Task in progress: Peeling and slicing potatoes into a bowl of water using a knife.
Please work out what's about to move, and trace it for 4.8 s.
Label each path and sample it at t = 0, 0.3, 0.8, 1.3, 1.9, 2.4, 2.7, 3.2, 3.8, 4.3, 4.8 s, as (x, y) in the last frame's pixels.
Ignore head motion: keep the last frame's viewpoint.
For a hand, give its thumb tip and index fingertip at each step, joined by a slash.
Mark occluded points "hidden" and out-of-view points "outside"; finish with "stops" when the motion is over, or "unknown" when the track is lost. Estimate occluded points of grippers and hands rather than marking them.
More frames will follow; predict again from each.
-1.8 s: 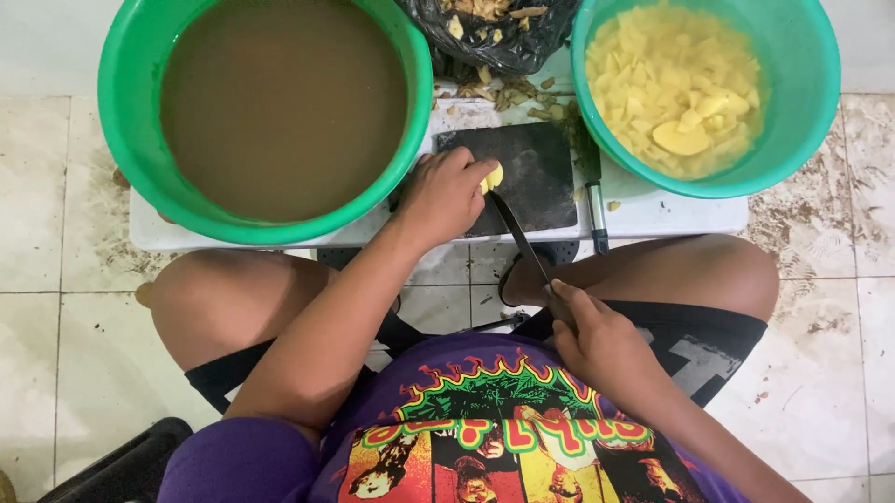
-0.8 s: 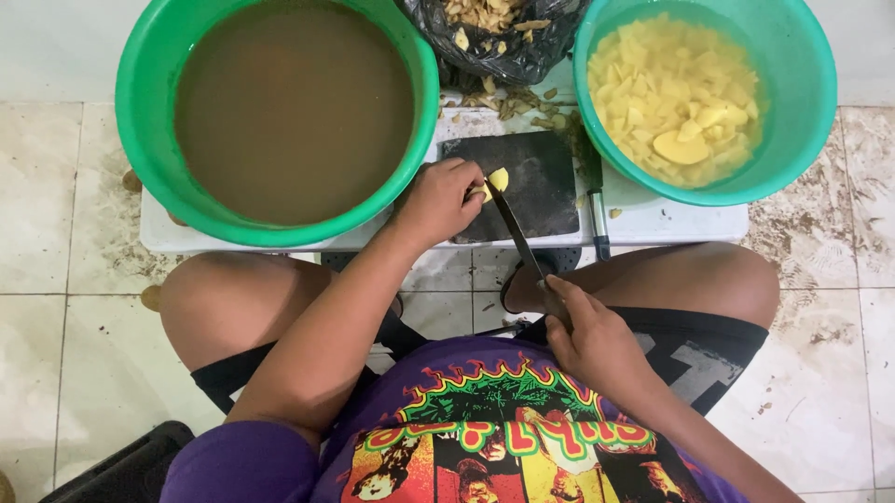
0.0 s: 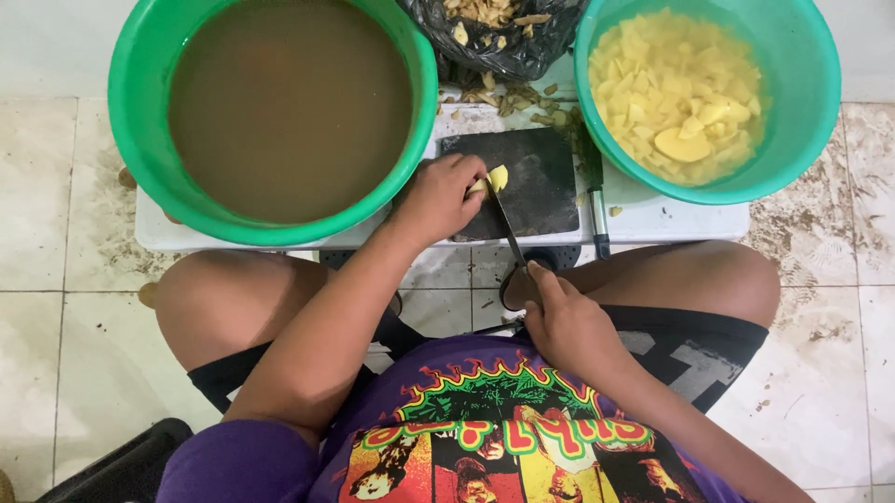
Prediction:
wooden-handled knife: (515, 245) (518, 248) (527, 260) (529, 248) (520, 247) (513, 249) (516, 249) (524, 254) (520, 250) stops
right hand: (531, 307)/(532, 268) (538, 311)/(537, 274) (549, 327)/(551, 289) (552, 320)/(553, 277) (543, 319)/(544, 277) (528, 309)/(530, 269) (535, 314)/(536, 273) stops

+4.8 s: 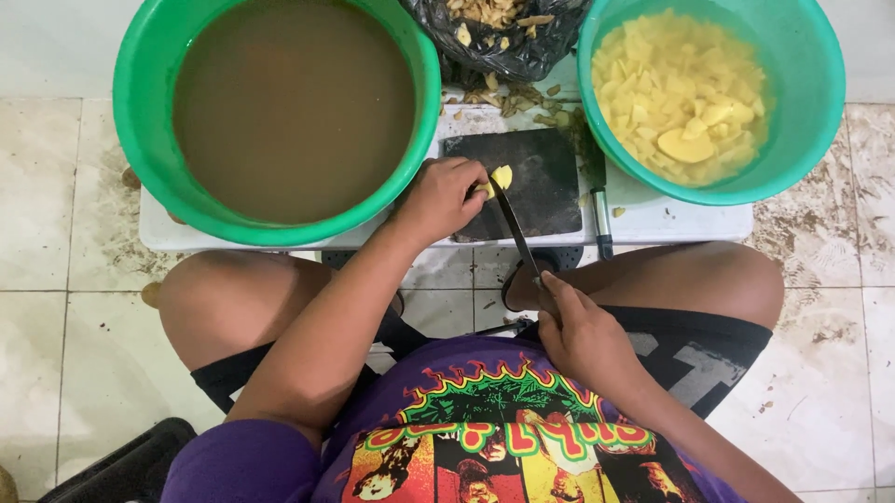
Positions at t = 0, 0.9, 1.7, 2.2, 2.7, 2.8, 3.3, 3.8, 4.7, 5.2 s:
right hand: (541, 316)/(544, 275) (551, 320)/(550, 284) (544, 315)/(545, 274) (542, 316)/(544, 275) (530, 307)/(530, 270) (532, 308)/(533, 270) (560, 328)/(559, 289) (547, 316)/(546, 276) (546, 317)/(549, 283) (551, 321)/(551, 275)

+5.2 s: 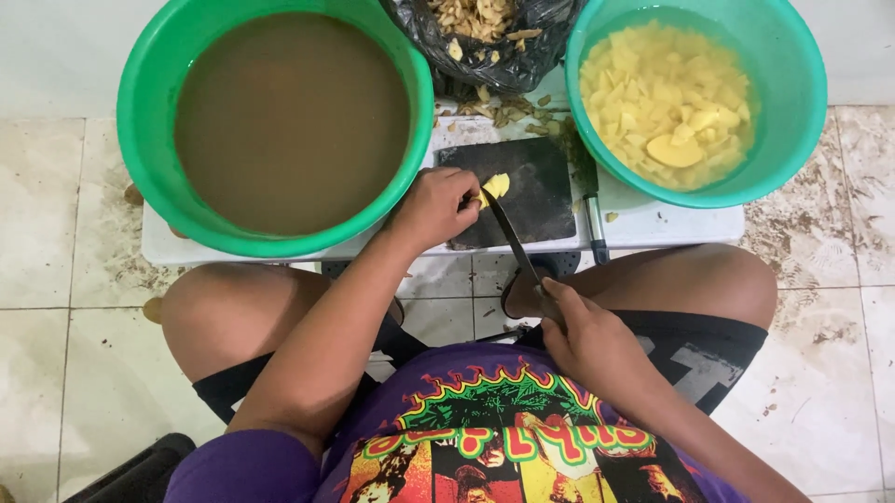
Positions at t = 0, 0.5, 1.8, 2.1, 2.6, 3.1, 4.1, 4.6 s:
right hand: (547, 326)/(547, 281) (538, 317)/(540, 280) (555, 334)/(553, 291) (552, 328)/(553, 291) (536, 320)/(537, 280) (530, 315)/(531, 278) (545, 321)/(544, 284) (549, 322)/(549, 285)

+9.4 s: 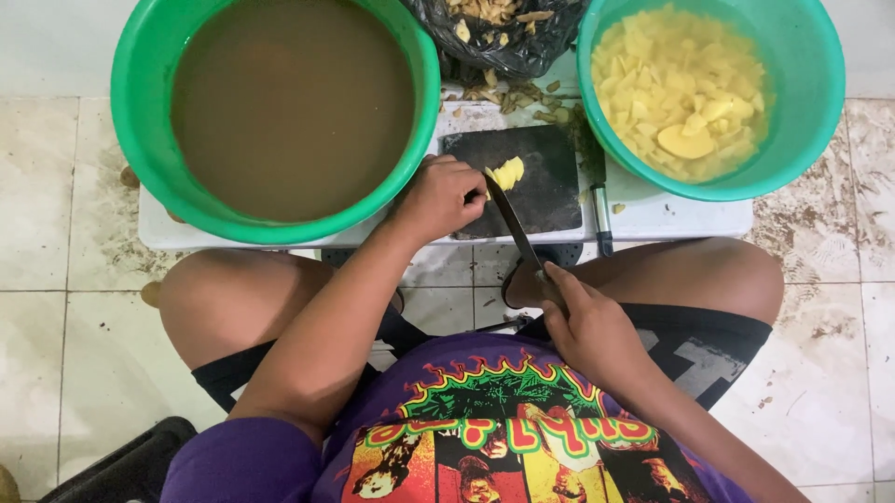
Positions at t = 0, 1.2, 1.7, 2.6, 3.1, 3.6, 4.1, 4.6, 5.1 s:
wooden-handled knife: (524, 246) (530, 258) (523, 245) (545, 234) (553, 234) (574, 225) (541, 232) (528, 233) (528, 228)
left hand: (481, 195)/(481, 197) (480, 196)/(478, 199) (480, 196)/(478, 200) (478, 192)/(487, 166) (484, 194)/(500, 160) (481, 193)/(483, 190) (486, 192)/(495, 171) (496, 202)/(497, 170) (506, 203)/(500, 183)
right hand: (548, 307)/(546, 265) (561, 320)/(559, 285) (548, 308)/(546, 270) (569, 299)/(570, 260) (576, 292)/(572, 259) (585, 277)/(592, 245) (548, 277)/(554, 254) (526, 283)/(540, 253) (531, 276)/(536, 248)

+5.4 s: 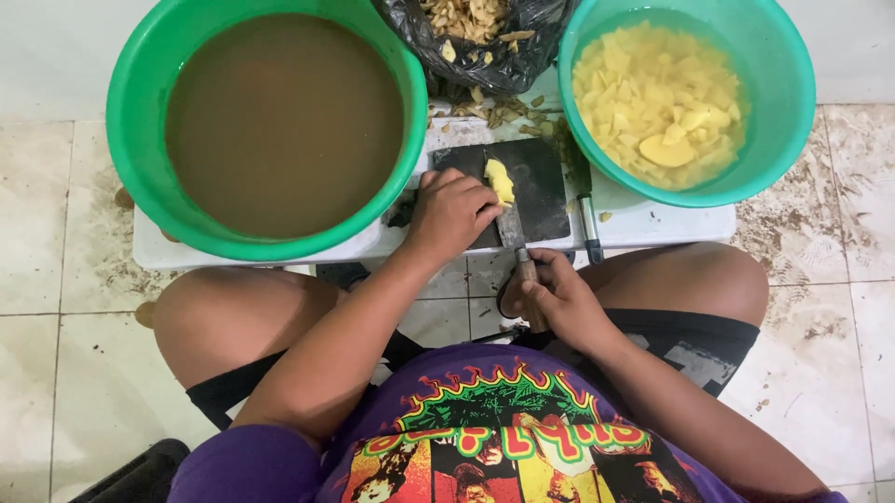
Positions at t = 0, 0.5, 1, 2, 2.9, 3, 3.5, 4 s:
wooden-handled knife: (516, 238) (542, 226) (687, 169) (538, 206) stops
small peeled potato piece: (499, 182) (526, 158) (690, 86) hidden hidden hidden hidden hidden
large peeled potato half: (667, 151) (667, 151) (667, 151) (667, 151) (693, 88) (684, 63) (594, 49) (591, 53)
metal-handled slotted peeler: (583, 196) (583, 196) (583, 196) (583, 196) (583, 196) (583, 196) (589, 208) (612, 237)
left hand: (496, 208)/(493, 204) (486, 190)/(481, 176) (486, 198)/(480, 182) (512, 193)/(510, 176) (713, 97)/(705, 71) (707, 69)/(698, 43) (617, 69)/(618, 27) (594, 38)/(601, 27)
right hand: (527, 284)/(527, 256) (551, 273)/(548, 242) (660, 228)/(694, 191) (542, 255)/(543, 221) (576, 233)/(577, 204) (578, 231)/(583, 204) (595, 228)/(601, 203) (610, 273)/(613, 243)

